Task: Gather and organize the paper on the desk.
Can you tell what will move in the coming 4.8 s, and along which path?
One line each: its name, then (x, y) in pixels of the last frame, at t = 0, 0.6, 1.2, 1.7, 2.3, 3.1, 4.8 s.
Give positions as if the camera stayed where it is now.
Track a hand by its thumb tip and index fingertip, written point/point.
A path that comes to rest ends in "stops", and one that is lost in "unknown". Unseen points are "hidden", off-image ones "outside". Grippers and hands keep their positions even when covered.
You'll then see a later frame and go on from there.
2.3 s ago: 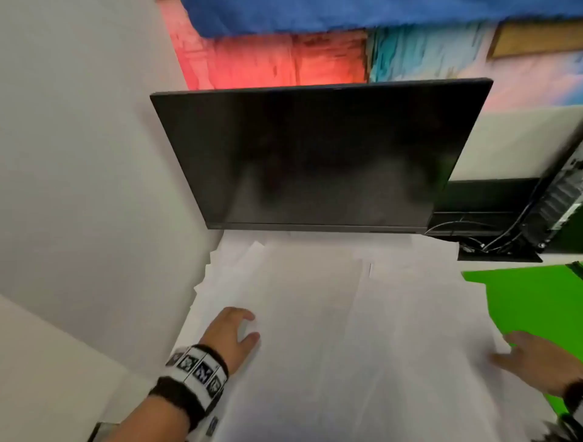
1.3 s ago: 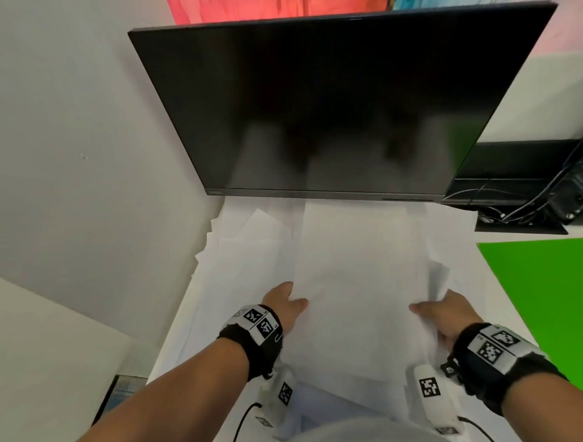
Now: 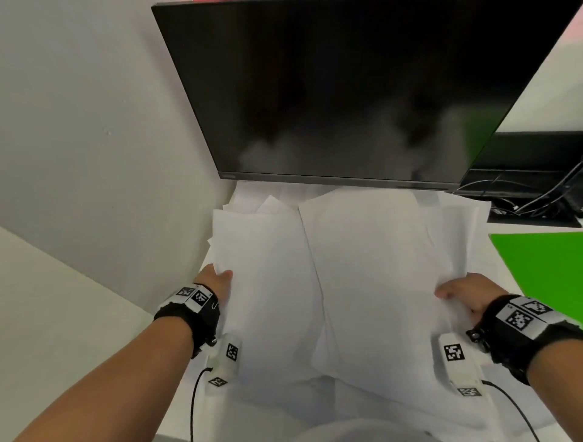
stack of white paper sheets: (342, 296) (344, 294) (340, 298) (347, 301) (313, 300) (337, 302) (345, 298)
left hand: (228, 272)/(218, 272) (240, 256)/(240, 259) (267, 284)/(234, 282) (241, 280)/(220, 281) (272, 299)/(237, 297) (262, 297)/(244, 301) (264, 295)/(239, 295)
right hand: (430, 298)/(437, 296) (427, 300)/(434, 298) (410, 301)/(418, 300) (446, 298)/(439, 298) (358, 300)/(364, 299) (445, 285)/(455, 285) outside

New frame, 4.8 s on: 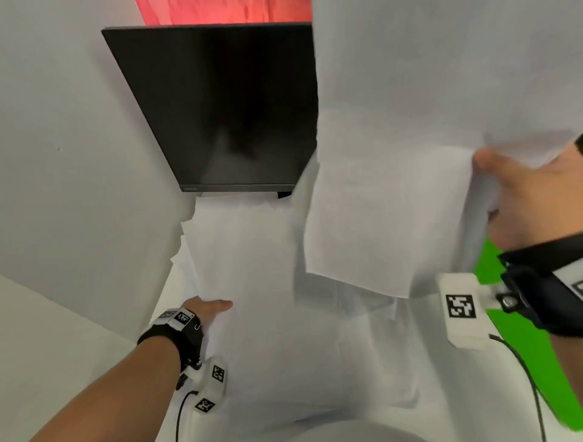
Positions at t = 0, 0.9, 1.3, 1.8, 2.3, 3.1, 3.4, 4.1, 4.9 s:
stack of white paper sheets: (305, 292) (286, 302) (299, 304) (303, 304) (313, 307) (337, 312) (346, 302) (381, 267) (310, 297)
left hand: (232, 302)/(208, 305) (236, 305)/(222, 311) (232, 304)/(218, 308) (234, 304)/(216, 309) (233, 304)/(209, 308) (233, 305)/(204, 304) (234, 304)/(200, 301) (259, 303)/(232, 297) (258, 283)/(238, 299)
right hand: (475, 148)/(482, 139) (338, 258)/(345, 254) (388, 305)/(396, 302) (370, 283)/(381, 277) (403, 312)/(411, 309) (455, 302)/(464, 306) (474, 299)/(481, 297) (555, 223)/(560, 249) (346, 292)/(360, 290)

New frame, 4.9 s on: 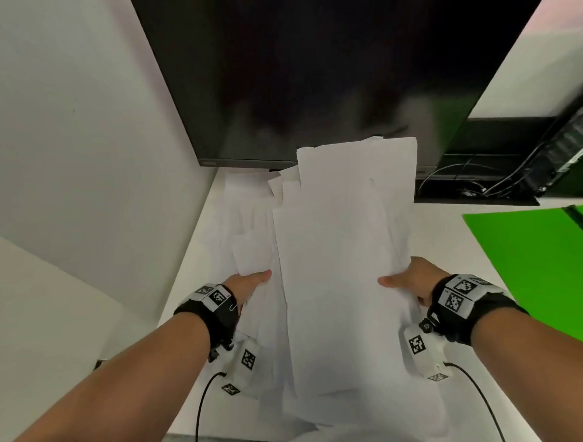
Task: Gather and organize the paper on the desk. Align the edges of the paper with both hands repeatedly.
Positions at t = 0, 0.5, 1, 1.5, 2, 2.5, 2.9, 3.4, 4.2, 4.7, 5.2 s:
stack of white paper sheets: (332, 283) (323, 281) (333, 261) (325, 268) (312, 278) (292, 265) (326, 149) (384, 108) (383, 138) (392, 158) (390, 152)
left hand: (281, 266)/(256, 281) (274, 281)/(254, 277) (270, 247)/(256, 238) (244, 275)/(234, 271) (265, 266)/(230, 272) (257, 299)/(237, 295) (270, 236)/(256, 213) (310, 168)/(306, 150) (324, 165)/(308, 133) (326, 156)/(307, 124) (354, 142)/(321, 104)
right hand: (372, 279)/(386, 277) (363, 255)/(385, 247) (364, 261)/(369, 249) (355, 254)/(372, 247) (337, 259)/(364, 250) (332, 270)/(339, 257) (370, 205)/(373, 181) (418, 162)/(433, 139) (429, 144)/(458, 106) (467, 141)/(466, 97) (453, 126)/(495, 77)

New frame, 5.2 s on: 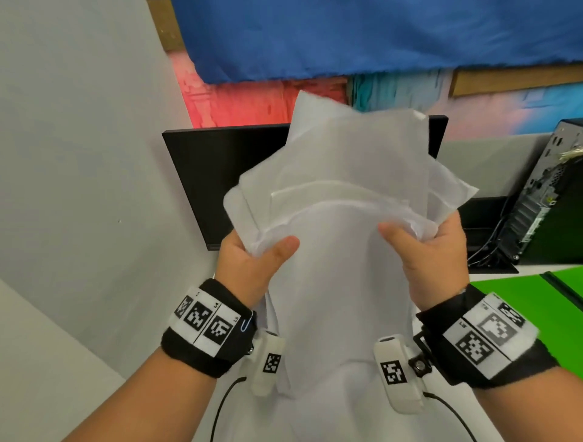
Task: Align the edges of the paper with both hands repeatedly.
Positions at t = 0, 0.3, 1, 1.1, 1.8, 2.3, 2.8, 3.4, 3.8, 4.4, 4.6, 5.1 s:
stack of white paper sheets: (337, 246) (334, 262) (335, 259) (330, 243) (336, 246) (343, 266) (374, 244) (415, 232) (381, 240) (366, 259) (364, 252) (361, 255)
left hand: (305, 244)/(284, 218) (281, 251)/(279, 237) (277, 240)/(267, 221) (279, 237)/(262, 216) (297, 255)/(277, 232) (302, 260)/(281, 230) (308, 225)/(303, 213) (290, 331)/(278, 309) (274, 280)/(277, 270) (295, 305)/(290, 286) (290, 312)/(296, 290) (273, 282)/(279, 261)
right hand: (381, 226)/(406, 192) (376, 263)/(383, 234) (372, 264)/(374, 234) (376, 247)/(379, 226) (373, 249)/(382, 224) (399, 274)/(389, 218) (407, 270)/(414, 256) (445, 260)/(453, 247) (422, 265)/(414, 239) (411, 276)/(388, 252) (407, 270)/(389, 244) (400, 269)/(394, 250)

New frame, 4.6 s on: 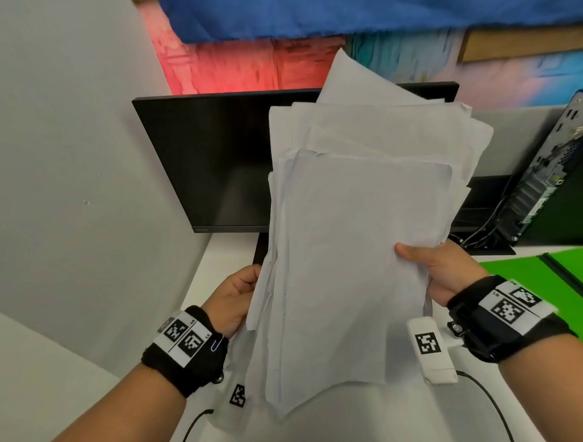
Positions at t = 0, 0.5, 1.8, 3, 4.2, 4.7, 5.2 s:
stack of white paper sheets: (360, 237) (357, 240) (325, 240) (330, 245) (343, 227) (344, 250) (348, 250)
left hand: (277, 305)/(285, 278) (261, 269)/(266, 247) (284, 267)/(273, 238) (244, 148)/(243, 138) (293, 251)/(271, 222) (299, 253)/(283, 222) (299, 247)/(281, 213)
right hand: (407, 258)/(386, 228) (398, 255)/(392, 234) (353, 248)/(358, 220) (366, 257)/(368, 226) (387, 216)/(413, 177) (433, 172)/(455, 147) (444, 182)/(447, 187)

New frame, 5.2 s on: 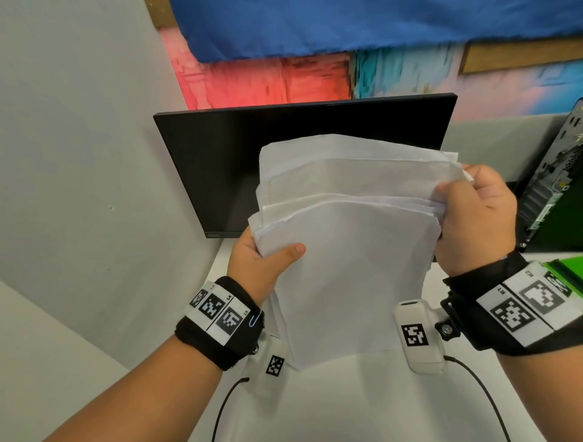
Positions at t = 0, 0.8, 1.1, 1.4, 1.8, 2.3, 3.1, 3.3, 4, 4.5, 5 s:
stack of white paper sheets: (351, 251) (340, 264) (338, 258) (333, 247) (328, 255) (328, 251) (328, 252) (332, 234) (330, 262) (328, 265) (322, 273)
left hand: (305, 248)/(289, 217) (289, 239)/(284, 225) (295, 232)/(282, 210) (291, 221)/(259, 183) (252, 190)/(259, 188) (272, 196)/(267, 169) (255, 179)/(258, 187) (298, 236)/(273, 206) (295, 264)/(279, 235) (282, 242)/(270, 221) (261, 210)/(265, 192)
right hand: (441, 186)/(443, 191) (410, 217)/(422, 150) (372, 245)/(383, 218) (371, 224)/(397, 189) (402, 190)/(396, 174) (399, 188)/(390, 172) (376, 220)/(386, 207) (387, 204)/(403, 188) (401, 187)/(395, 169) (365, 199)/(373, 168) (370, 250)/(373, 218)

